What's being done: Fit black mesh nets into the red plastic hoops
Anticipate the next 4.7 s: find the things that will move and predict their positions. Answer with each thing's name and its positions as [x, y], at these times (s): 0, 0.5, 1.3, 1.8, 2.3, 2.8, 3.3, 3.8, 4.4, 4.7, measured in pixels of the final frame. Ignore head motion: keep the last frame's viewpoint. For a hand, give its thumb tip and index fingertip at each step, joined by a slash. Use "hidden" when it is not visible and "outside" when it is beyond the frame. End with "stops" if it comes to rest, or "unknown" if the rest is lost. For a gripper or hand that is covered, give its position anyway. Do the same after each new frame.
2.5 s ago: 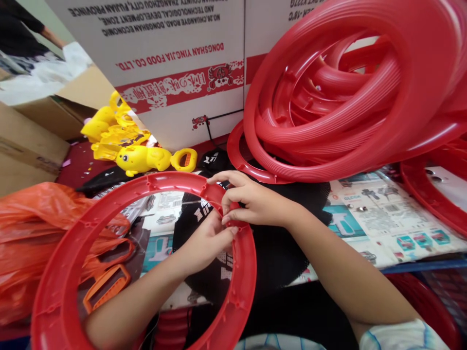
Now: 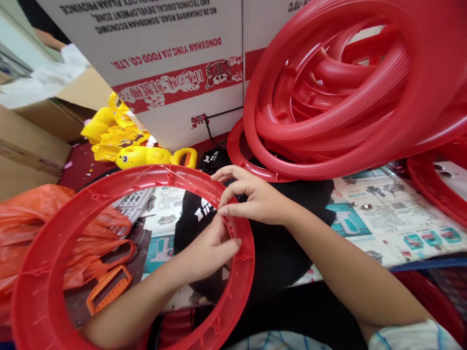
red plastic hoop half: [134, 266] [146, 273] [136, 267] [141, 272] [154, 275] [145, 275] [141, 277] [147, 279] [147, 280] [151, 281]
thin wire strand: [191, 179] [195, 183] [197, 187] [198, 189] [190, 180] [185, 185] [179, 184] [184, 193] [182, 184] [185, 184]
left hand: [241, 236]/[244, 217] [247, 246]/[249, 225] [239, 229]/[237, 221] [245, 238]/[245, 237] [251, 242]/[251, 231] [234, 221]/[227, 213] [243, 233]/[236, 222] [254, 241]/[252, 236] [241, 222]/[241, 220] [241, 221]/[238, 223]
right hand: [218, 215]/[221, 213] [218, 218]/[221, 212] [217, 220]/[218, 221] [214, 218]/[218, 215] [215, 217]/[221, 212] [215, 210]/[218, 213] [216, 221]/[217, 219] [214, 225]/[218, 219] [214, 220]/[217, 211] [216, 218]/[218, 213]

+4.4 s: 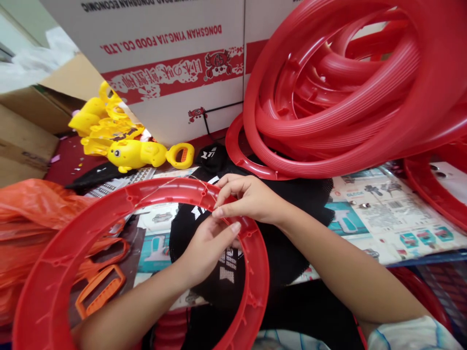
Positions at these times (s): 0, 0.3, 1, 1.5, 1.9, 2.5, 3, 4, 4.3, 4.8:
red plastic hoop half: [142, 282] [146, 282] [154, 288] [160, 288] [123, 235] [114, 250] [109, 250] [122, 252] [118, 254] [127, 258]
thin wire strand: [180, 180] [182, 181] hidden hidden hidden hidden [185, 232] [189, 222] [190, 219] [191, 208]
left hand: [241, 220]/[240, 218] [240, 219]/[237, 221] [257, 246]/[259, 255] [263, 276]/[266, 236] [235, 236]/[248, 223] [239, 229]/[233, 212] [233, 228]/[238, 228] [236, 223]/[233, 217] [237, 235]/[241, 233] [248, 243]/[250, 247]
right hand: [212, 218]/[216, 208] [214, 216]/[216, 211] [209, 229]/[212, 221] [217, 227]/[220, 215] [217, 206]/[226, 197] [208, 221]/[217, 216] [214, 219]/[212, 220] [225, 213]/[227, 220] [220, 220]/[222, 219] [219, 226]/[219, 217]

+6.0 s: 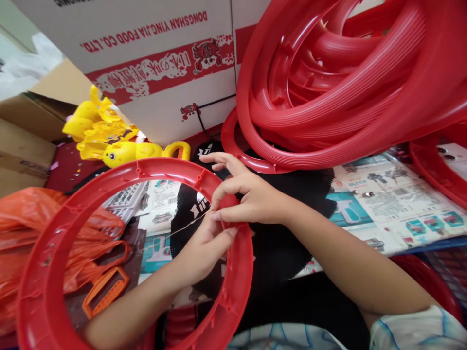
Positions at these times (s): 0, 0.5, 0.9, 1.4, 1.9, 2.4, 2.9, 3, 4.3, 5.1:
red plastic hoop half: [136, 264] [145, 274] [146, 275] [144, 275] [144, 277] [139, 276] [144, 276] [146, 276] [138, 280] [142, 281]
thin wire strand: [181, 229] [148, 259] [166, 247] [183, 235] [178, 139] [186, 148] [194, 157] [196, 159] [189, 171] [188, 159]
left hand: [240, 223]/[237, 211] [245, 233]/[237, 211] [245, 236]/[237, 213] [248, 234]/[239, 212] [239, 227]/[237, 213] [239, 235]/[245, 229] [244, 245]/[241, 216] [247, 244]/[244, 218] [241, 245]/[238, 223] [247, 250]/[244, 234]
right hand: [215, 213]/[214, 214] [221, 224]/[227, 223] [229, 222]/[233, 221] [228, 222]/[228, 220] [228, 214]/[229, 215] [219, 227]/[216, 224] [218, 220]/[220, 213] [217, 217]/[220, 211] [215, 216]/[215, 214] [218, 217]/[219, 215]

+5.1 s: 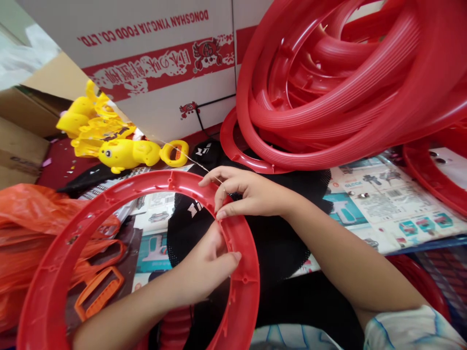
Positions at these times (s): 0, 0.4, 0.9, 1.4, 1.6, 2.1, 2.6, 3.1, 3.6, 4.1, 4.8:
red plastic hoop half: [139, 279] [137, 278] [130, 278] [131, 280] [131, 282] [133, 284] [136, 283] [141, 283] [145, 272] [149, 272] [135, 269]
thin wire strand: [187, 157] [188, 155] [177, 146] [83, 164] [181, 123] [193, 118] [59, 151] [84, 168] [148, 152] [195, 141] [199, 194]
left hand: [245, 249]/[242, 233] [247, 239]/[241, 220] [237, 237]/[232, 211] [232, 234]/[230, 206] [232, 232]/[229, 205] [233, 230]/[228, 214] [235, 233]/[234, 209] [239, 240]/[238, 213] [247, 250]/[240, 226] [243, 237]/[234, 213] [235, 253]/[238, 224]
right hand: [217, 216]/[218, 214] [217, 211]/[218, 212] [215, 208]/[215, 214] [219, 207]/[215, 217] [220, 207]/[214, 215] [218, 208]/[214, 211] [223, 209]/[214, 215] [223, 210]/[213, 214] [218, 212]/[222, 209] [217, 208]/[221, 208] [220, 230]/[217, 227]

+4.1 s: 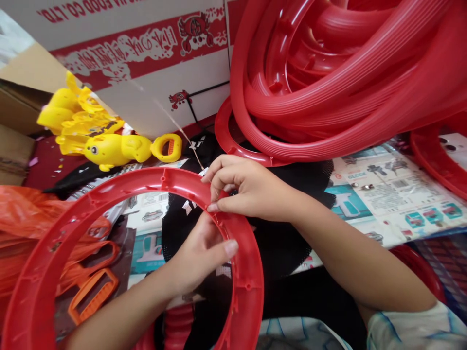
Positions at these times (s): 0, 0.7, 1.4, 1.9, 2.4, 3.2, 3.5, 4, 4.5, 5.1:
red plastic hoop half: [134, 280] [119, 277] [123, 280] [117, 286] [110, 286] [112, 283] [113, 284] [125, 286] [123, 284] [133, 289]
thin wire strand: [182, 131] [191, 191] [202, 121] [196, 142] [193, 141] [192, 144] [192, 144] [171, 159] [148, 176] [217, 230]
left hand: [240, 236]/[231, 210] [232, 252]/[235, 221] [238, 245]/[234, 218] [233, 217]/[229, 205] unknown
right hand: [211, 205]/[215, 205] [214, 230]/[211, 226] [204, 219]/[204, 213] [204, 214]/[202, 209] [203, 216]/[204, 208] [203, 217]/[203, 210] [202, 218]/[202, 209] [200, 214]/[203, 209] [201, 205]/[205, 206] [219, 227]/[218, 224]

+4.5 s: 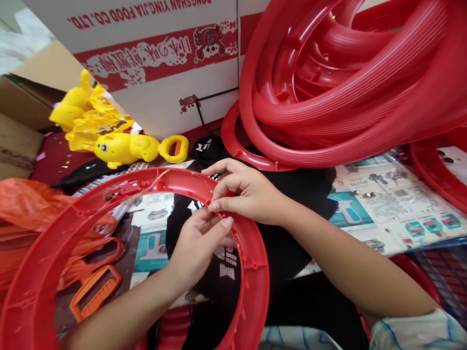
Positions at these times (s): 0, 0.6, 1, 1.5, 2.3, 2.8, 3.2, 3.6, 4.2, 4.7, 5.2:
red plastic hoop half: [135, 280] [144, 285] [149, 285] [126, 294] [122, 291] [134, 300] [134, 294] [121, 281] [135, 278] [139, 279] [133, 277]
thin wire strand: [161, 176] [225, 231] [272, 272] hidden hidden hidden hidden hidden hidden hidden hidden
left hand: [233, 216]/[228, 211] [242, 235]/[234, 228] [242, 231]/[235, 226] [244, 225]/[237, 218] [239, 229]/[231, 206] [254, 248]/[249, 238] [236, 211]/[230, 204] [239, 231]/[239, 221] [245, 241]/[245, 231] [245, 248]/[248, 231] [233, 219]/[234, 215]
right hand: [210, 207]/[213, 208] [226, 228]/[226, 225] [226, 221]/[231, 225] [222, 211]/[223, 215] [212, 209]/[211, 207] [208, 218]/[211, 215] [205, 206]/[209, 207] [217, 217]/[215, 217] [219, 222]/[221, 221] [214, 214]/[221, 213] [209, 214]/[215, 213]

